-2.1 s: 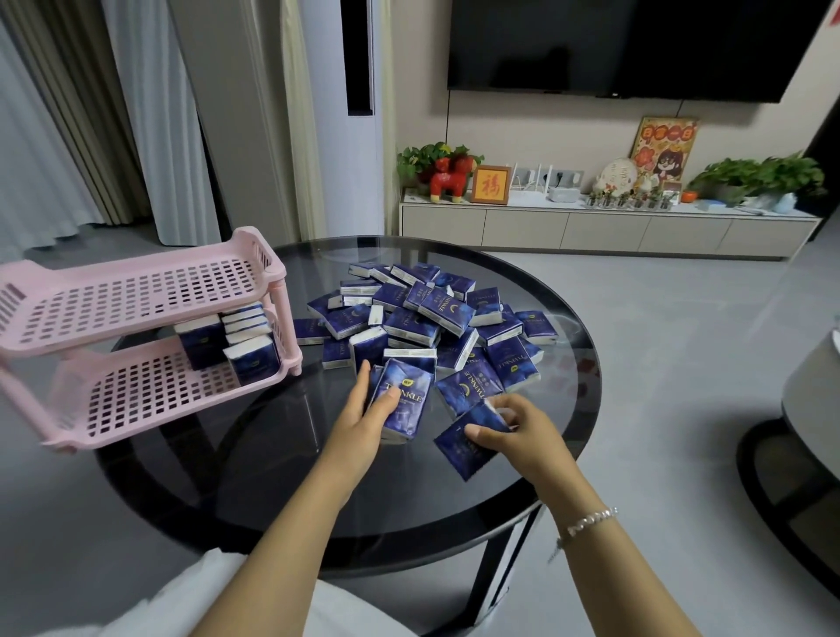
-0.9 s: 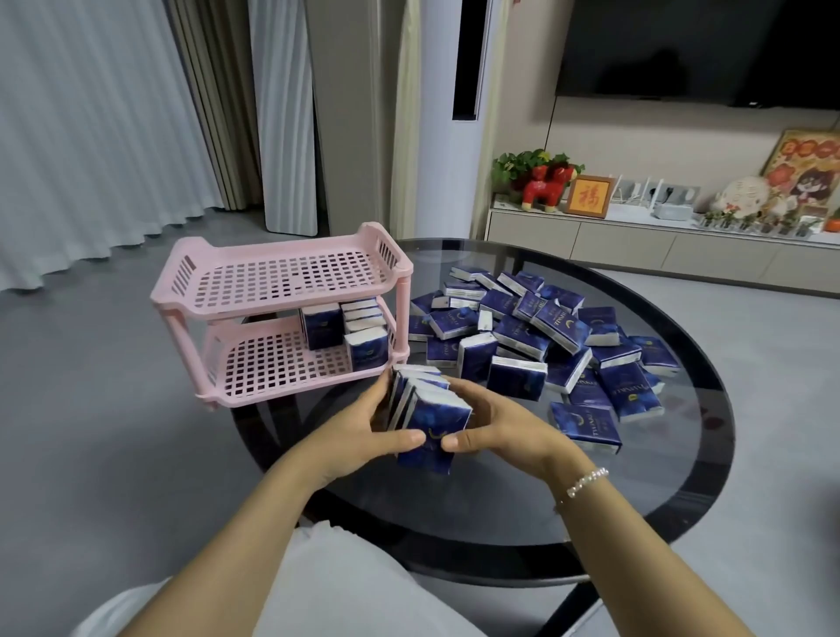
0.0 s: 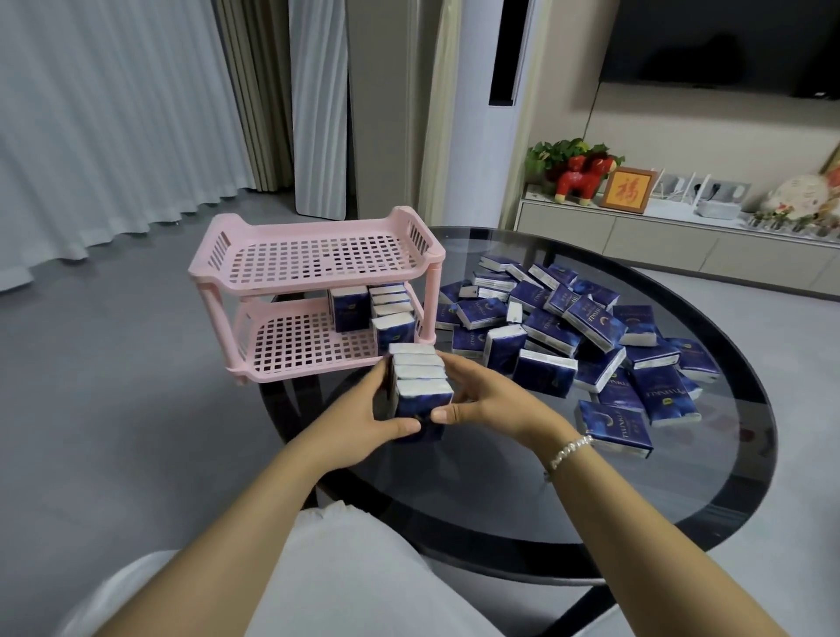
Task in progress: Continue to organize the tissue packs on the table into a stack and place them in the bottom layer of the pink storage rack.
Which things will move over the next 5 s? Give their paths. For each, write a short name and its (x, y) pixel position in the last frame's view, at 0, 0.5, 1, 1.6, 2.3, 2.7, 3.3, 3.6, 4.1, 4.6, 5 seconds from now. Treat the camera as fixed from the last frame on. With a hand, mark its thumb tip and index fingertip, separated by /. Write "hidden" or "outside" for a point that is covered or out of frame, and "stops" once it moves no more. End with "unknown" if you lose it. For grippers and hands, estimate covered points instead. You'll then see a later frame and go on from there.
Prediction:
stack of blue tissue packs: (416, 364) (340, 319) (353, 307) (362, 306) (362, 307) (361, 302) (357, 309) stops
blue tissue pack: (424, 405) (343, 357) (358, 334) (366, 338) (369, 338) (375, 333) (363, 335) stops
blue tissue pack: (504, 349) (504, 349) (504, 349) (504, 349) (504, 349) (504, 349) (505, 341) (485, 347) (498, 374) (515, 398) (526, 381)
blue tissue pack: (545, 373) (545, 373) (545, 373) (545, 373) (545, 373) (545, 373) (539, 370) (534, 373) (549, 376) (525, 373) (537, 413)
left hand: (421, 423)/(403, 343) (340, 376)/(336, 313) (353, 342)/(348, 296) (365, 347)/(353, 311) (378, 343)/(339, 307) (403, 335)/(382, 311) (512, 344)/(504, 317) (486, 334)/(475, 315) (490, 345)/(495, 343) (523, 362)/(510, 350) (541, 402)/(543, 385)
right hand: (435, 417)/(421, 355) (343, 358)/(345, 301) (357, 327)/(366, 317) (388, 327)/(390, 302) (388, 331)/(399, 297) (448, 341)/(447, 330) (554, 362)/(561, 346) (548, 369)/(555, 357) (574, 372)/(564, 387) (553, 366)/(562, 355) (541, 386)/(535, 367)

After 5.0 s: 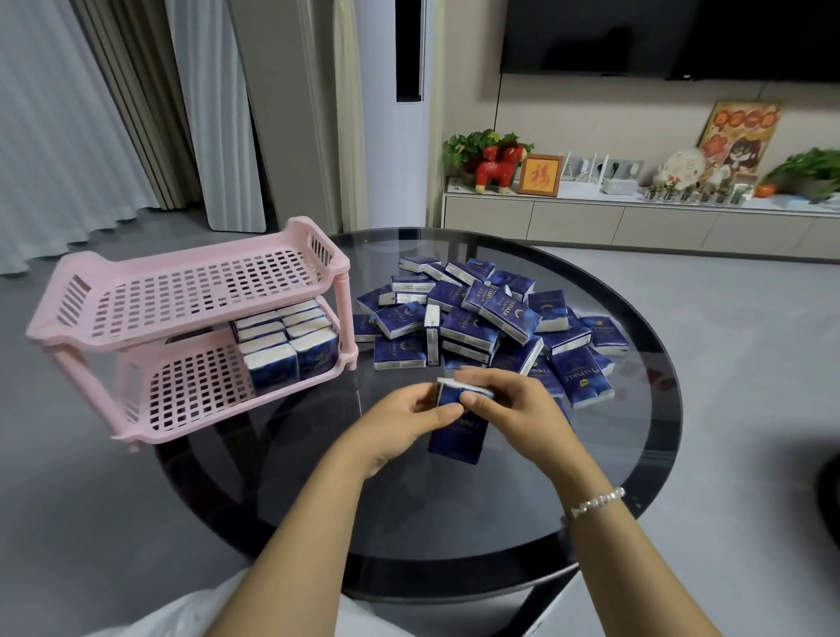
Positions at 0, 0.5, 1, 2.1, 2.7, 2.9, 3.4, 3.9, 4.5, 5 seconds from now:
blue tissue pack: (446, 389) (440, 434) (418, 388) (393, 369) (253, 405) (212, 397) (189, 349) (204, 322) hidden hidden
blue tissue pack: (461, 420) (444, 399) (443, 398) (399, 370) (259, 406) (220, 399) (200, 352) (207, 326) hidden hidden
blue tissue pack: (544, 418) (532, 418) (514, 402) (421, 374) (289, 403) (253, 398) (219, 373) (216, 346) stops
left hand: (463, 409)/(465, 389) (438, 373)/(446, 386) (436, 372)/(426, 383) (428, 357)/(418, 349) (299, 398)/(291, 381) (261, 397)/(256, 379) (232, 371)/(187, 359) (224, 349)/(197, 322) (218, 357)/(205, 338) (219, 355)/(204, 337)
right hand: (459, 393)/(452, 374) (515, 419)/(552, 399) (520, 398)/(533, 411) (432, 371)/(428, 363) (309, 396)/(294, 381) (281, 388)/(263, 372) (269, 366)/(263, 349) stops

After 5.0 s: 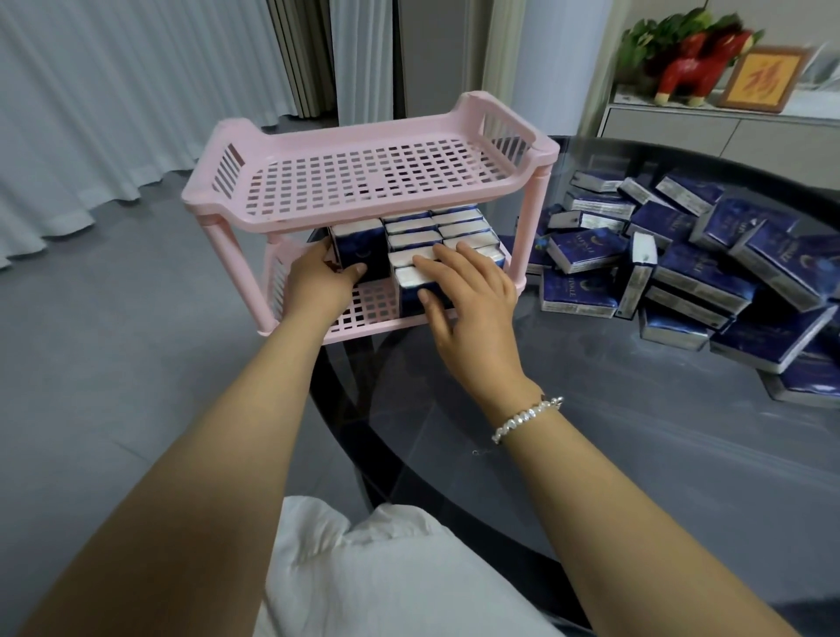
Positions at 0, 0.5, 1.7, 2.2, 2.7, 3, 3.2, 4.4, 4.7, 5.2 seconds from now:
blue tissue pack: (579, 293) (579, 293) (579, 293) (601, 347) (552, 373) (575, 363) (571, 347) (577, 328) (562, 367) (575, 391)
blue tissue pack: (635, 273) (635, 273) (633, 277) (681, 320) (668, 386) (636, 354) (611, 340) (573, 322) (562, 330) (576, 380)
blue tissue pack: (702, 276) (702, 276) (702, 276) (702, 276) (702, 276) (702, 276) (702, 276) (692, 302) (671, 317) (601, 351)
blue tissue pack: (689, 306) (689, 306) (689, 306) (689, 306) (689, 306) (689, 306) (689, 306) (689, 306) (689, 306) (674, 326)
left hand: (362, 262)/(347, 240) (355, 246)/(317, 228) (579, 308)/(571, 269) (594, 333)/(576, 332) (565, 366)/(552, 368) (574, 332)/(591, 333) (619, 314)/(603, 320) (583, 302)/(572, 284) (565, 299)/(531, 264) (627, 298)/(582, 289)
right hand: (426, 286)/(419, 257) (423, 288)/(419, 257) (628, 265)/(625, 228) (701, 325)/(712, 279) (714, 403)/(730, 337) (674, 366)/(686, 356) (646, 355)/(660, 365) (679, 319)/(681, 265) (686, 305)/(701, 271) (615, 320)/(612, 270)

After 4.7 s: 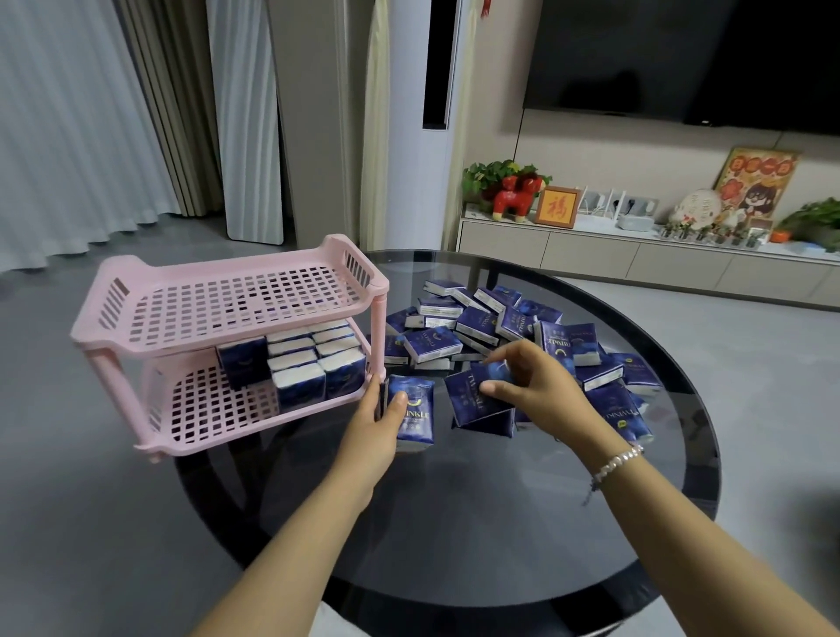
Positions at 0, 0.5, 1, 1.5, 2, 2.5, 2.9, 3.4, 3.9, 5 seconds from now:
blue tissue pack: (411, 439) (419, 457) (418, 451) (409, 446) (420, 455) (391, 414) (360, 406) (344, 409) (310, 403) (236, 344)
blue tissue pack: (412, 408) (423, 447) (419, 441) (410, 437) (423, 449) (401, 417) (369, 411) (355, 426) (319, 419) (237, 352)
blue tissue pack: (478, 391) (435, 422) (424, 403) (411, 399) (432, 411) (410, 420) (377, 418) (358, 447) (323, 437) (238, 363)
blue tissue pack: (490, 420) (484, 415) (480, 411) (472, 421) (476, 429) (434, 430) (378, 463) (357, 490) (328, 478) (242, 394)
left hand: (405, 386)/(384, 360) (435, 384)/(423, 376) (425, 394)/(409, 373) (412, 387)/(396, 360) (437, 400)/(410, 361) (436, 431)/(411, 373) (386, 473)/(339, 375) (366, 502)/(306, 400) (344, 486)/(271, 385) (254, 401)/(224, 338)
right hand: (481, 383)/(487, 359) (436, 399)/(434, 362) (498, 405)/(506, 385) (477, 423)/(493, 400) (483, 388)/(471, 378) (435, 382)/(431, 353) (396, 463)/(384, 396) (379, 497)/(362, 398) (352, 469)/(323, 398) (242, 391)/(250, 337)

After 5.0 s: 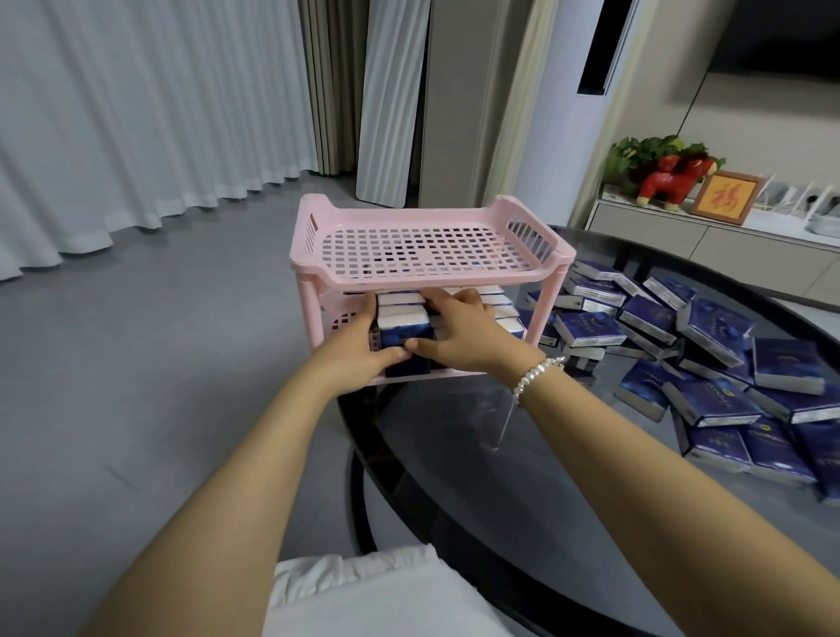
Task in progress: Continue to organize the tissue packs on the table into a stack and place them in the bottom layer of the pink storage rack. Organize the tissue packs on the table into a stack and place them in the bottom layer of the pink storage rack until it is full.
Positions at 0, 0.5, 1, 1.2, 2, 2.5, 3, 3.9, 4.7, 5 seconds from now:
blue tissue pack: (646, 389) (646, 389) (646, 389) (646, 389) (646, 389) (654, 385) (627, 389) (646, 447) (608, 439) (608, 449)
blue tissue pack: (710, 402) (710, 402) (710, 402) (710, 402) (698, 399) (703, 395) (688, 396) (670, 406) (610, 395) (613, 404)
blue tissue pack: (715, 444) (715, 444) (715, 444) (715, 444) hidden hidden hidden hidden (702, 430) (732, 403)
left hand: (411, 351)/(388, 285) (412, 350)/(399, 296) (426, 350)/(370, 301) (429, 345)/(367, 292) (639, 382)/(614, 362) (666, 390)/(667, 372) (649, 414)/(671, 359) (688, 414)/(679, 385) (615, 390)/(602, 342) (615, 397)/(594, 351)
right hand: (405, 338)/(415, 288) (418, 327)/(413, 297) (431, 324)/(430, 289) (444, 329)/(446, 294) (695, 407)/(716, 384) (686, 401)/(744, 373) (678, 418)/(722, 376) (698, 395)/(698, 354) (691, 444)/(694, 391) (735, 384)/(729, 359)

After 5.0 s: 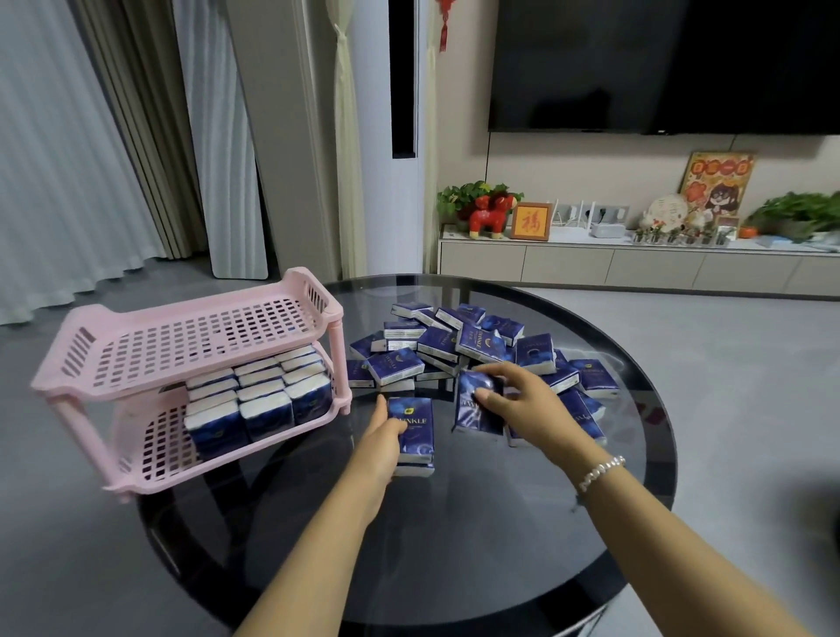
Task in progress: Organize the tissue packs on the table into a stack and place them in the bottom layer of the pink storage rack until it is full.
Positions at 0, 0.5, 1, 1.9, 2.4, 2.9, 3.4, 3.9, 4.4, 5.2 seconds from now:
blue tissue pack: (415, 469) (423, 469) (420, 467) (393, 476) (318, 520) (278, 447) (307, 431) (306, 430) (221, 428) (150, 395)
blue tissue pack: (411, 428) (426, 460) (423, 457) (396, 472) (310, 519) (269, 455) (298, 453) (289, 454) (193, 457) (114, 426)
blue tissue pack: (479, 402) (430, 418) (426, 417) (397, 426) (325, 498) (297, 452) (318, 466) (311, 460) (230, 456) (150, 425)
blue tissue pack: hidden hidden (523, 420) (480, 443) (341, 457) (314, 466) (316, 506) (306, 503) (222, 506) (141, 469)
left hand: (401, 424)/(387, 387) (446, 407)/(411, 392) (436, 412)/(426, 396) (408, 422)/(399, 392) (313, 431)/(309, 405) (311, 488)/(278, 407) (319, 523)/(279, 429) (309, 515)/(283, 423) (227, 518)/(202, 439) (155, 487)/(103, 443)
right hand: (473, 387)/(470, 368) (433, 400)/(426, 380) (514, 432)/(519, 413) (466, 440)/(465, 407) (330, 448)/(323, 405) (323, 489)/(316, 437) (328, 522)/(319, 408) (311, 517)/(294, 423) (229, 515)/(213, 433) (132, 490)/(132, 407)

